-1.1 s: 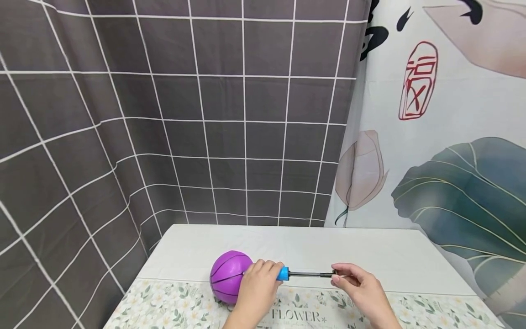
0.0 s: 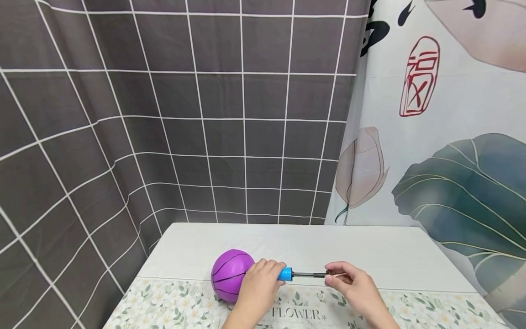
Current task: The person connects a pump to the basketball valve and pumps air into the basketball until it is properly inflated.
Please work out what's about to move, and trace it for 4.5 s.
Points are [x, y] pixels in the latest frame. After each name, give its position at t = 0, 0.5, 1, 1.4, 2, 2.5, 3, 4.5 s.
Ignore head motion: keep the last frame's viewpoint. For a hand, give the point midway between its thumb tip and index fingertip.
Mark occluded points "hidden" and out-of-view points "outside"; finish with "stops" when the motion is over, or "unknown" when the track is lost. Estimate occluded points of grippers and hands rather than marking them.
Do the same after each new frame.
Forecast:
left hand: [288, 276] [289, 274] [299, 281] [288, 275] [290, 275] [299, 279] [284, 271] [284, 272]
right hand: [329, 275] [333, 273] [310, 281] [327, 276] [326, 276] [312, 278] [334, 269] [334, 269]

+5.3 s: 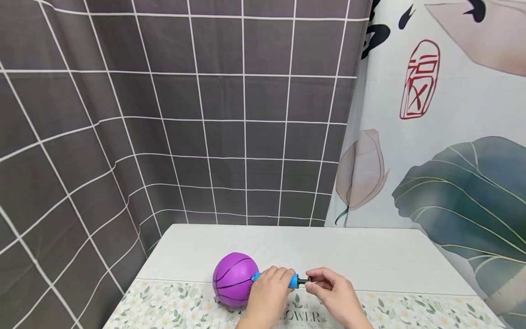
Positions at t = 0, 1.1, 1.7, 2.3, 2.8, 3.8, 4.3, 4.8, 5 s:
blue hand pump with black plunger: [290, 281] [289, 279] [284, 275] [284, 274] [289, 281] [284, 275] [289, 282] [282, 275] [280, 273]
left hand: [296, 282] [295, 281] [286, 277] [286, 276] [297, 283] [284, 275] [297, 283] [283, 275] [281, 274]
right hand: [310, 282] [313, 281] [323, 276] [328, 277] [306, 283] [327, 277] [308, 283] [327, 277] [334, 276]

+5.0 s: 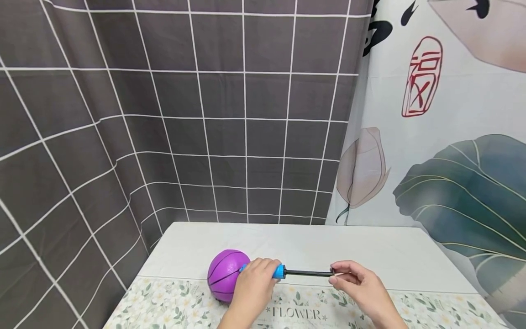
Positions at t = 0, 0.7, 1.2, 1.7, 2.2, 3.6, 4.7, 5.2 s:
blue hand pump with black plunger: [280, 271] [286, 279] [290, 282] [281, 272] [283, 276] [284, 277] [280, 275] [284, 279]
left hand: [282, 273] [291, 280] [297, 285] [283, 273] [286, 278] [286, 277] [280, 276] [287, 280]
right hand: [334, 274] [318, 283] [309, 285] [333, 276] [324, 280] [322, 281] [333, 278] [317, 283]

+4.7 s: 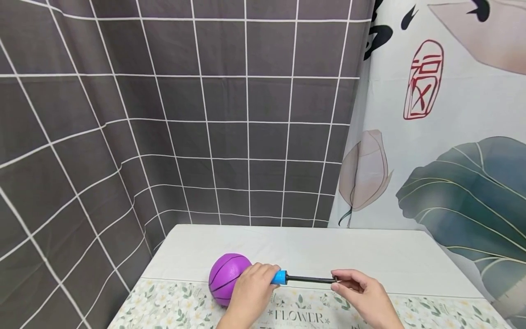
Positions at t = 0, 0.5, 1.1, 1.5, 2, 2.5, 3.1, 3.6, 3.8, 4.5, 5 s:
blue hand pump with black plunger: [282, 277] [286, 281] [288, 283] [282, 276] [288, 282] [289, 284] [282, 277] [291, 287] [291, 286] [283, 277] [290, 283]
left hand: [282, 278] [289, 282] [293, 285] [282, 278] [291, 284] [295, 288] [284, 278] [299, 288] [297, 288] [285, 278] [298, 286]
right hand: [335, 280] [319, 285] [316, 284] [335, 279] [320, 284] [316, 285] [333, 279] [310, 288] [311, 287] [331, 279] [307, 285]

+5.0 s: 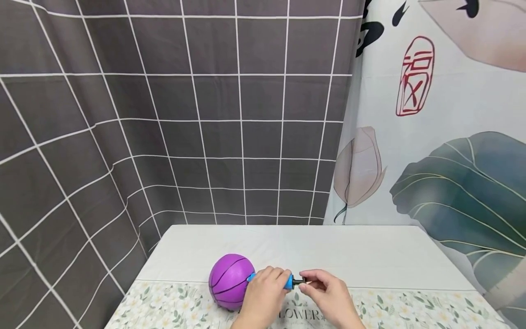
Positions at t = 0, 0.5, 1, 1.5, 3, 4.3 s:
left hand: [293, 284] [280, 278] [284, 279] [293, 287] [285, 283] [287, 285]
right hand: [303, 283] [325, 277] [321, 279] [306, 286] [319, 285] [314, 286]

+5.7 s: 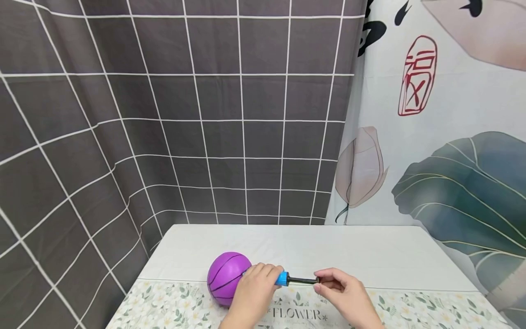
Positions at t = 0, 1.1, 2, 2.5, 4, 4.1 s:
left hand: [286, 280] [294, 286] [282, 279] [295, 289] stops
right hand: [317, 282] [307, 286] [327, 281] [306, 289] stops

